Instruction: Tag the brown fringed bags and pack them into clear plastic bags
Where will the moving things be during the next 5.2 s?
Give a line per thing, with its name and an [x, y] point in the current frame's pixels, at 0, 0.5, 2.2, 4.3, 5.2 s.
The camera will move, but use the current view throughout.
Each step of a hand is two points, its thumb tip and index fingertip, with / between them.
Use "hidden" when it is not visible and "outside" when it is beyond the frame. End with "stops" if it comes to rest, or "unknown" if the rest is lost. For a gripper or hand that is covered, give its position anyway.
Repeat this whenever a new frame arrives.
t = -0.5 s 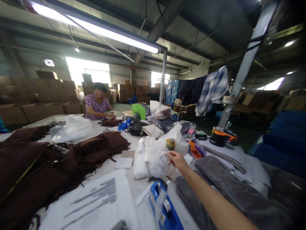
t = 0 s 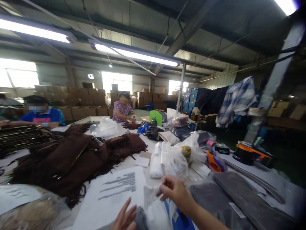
clear plastic packing bag: [135, 222] [135, 222] [135, 222] outside outside
small clear plastic sleeve: [154, 204] outside hidden outside outside
right hand: [160, 185]/[161, 188] [145, 212]/[151, 216] [169, 165]/[170, 161] unknown

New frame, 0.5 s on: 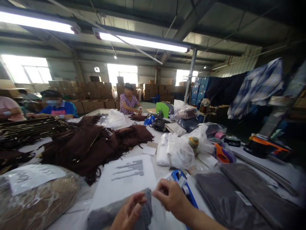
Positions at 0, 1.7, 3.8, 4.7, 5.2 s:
brown fringed bag: [120, 213] [120, 213] [120, 213] [120, 213] outside
clear plastic packing bag: [120, 215] [120, 215] outside outside outside
small clear plastic sleeve: [156, 210] hidden outside outside hidden
right hand: [153, 190]/[158, 194] [176, 153]/[176, 149] unknown

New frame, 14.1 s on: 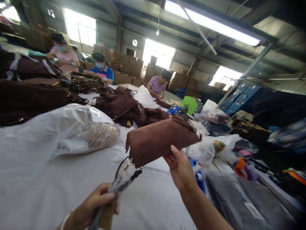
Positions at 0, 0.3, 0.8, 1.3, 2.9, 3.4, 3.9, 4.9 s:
brown fringed bag: [160, 139] [150, 179] [150, 178] [151, 179] [156, 176] [158, 174] [160, 172] [162, 171]
left hand: [116, 195]/[119, 199] [98, 216]/[102, 208] [114, 221]/[115, 222] [119, 217]/[121, 211] [124, 193]/[123, 181] unknown
right hand: [172, 148]/[171, 143] [151, 194]/[148, 201] [128, 207]/[125, 200] [127, 211]/[125, 207] [137, 178]/[135, 180] unknown

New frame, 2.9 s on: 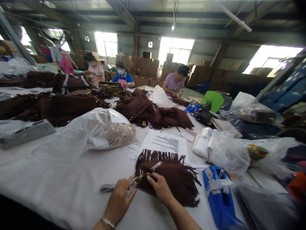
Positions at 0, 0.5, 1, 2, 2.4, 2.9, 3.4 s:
brown fringed bag: [167, 178] [170, 176] [172, 174] [175, 173] stops

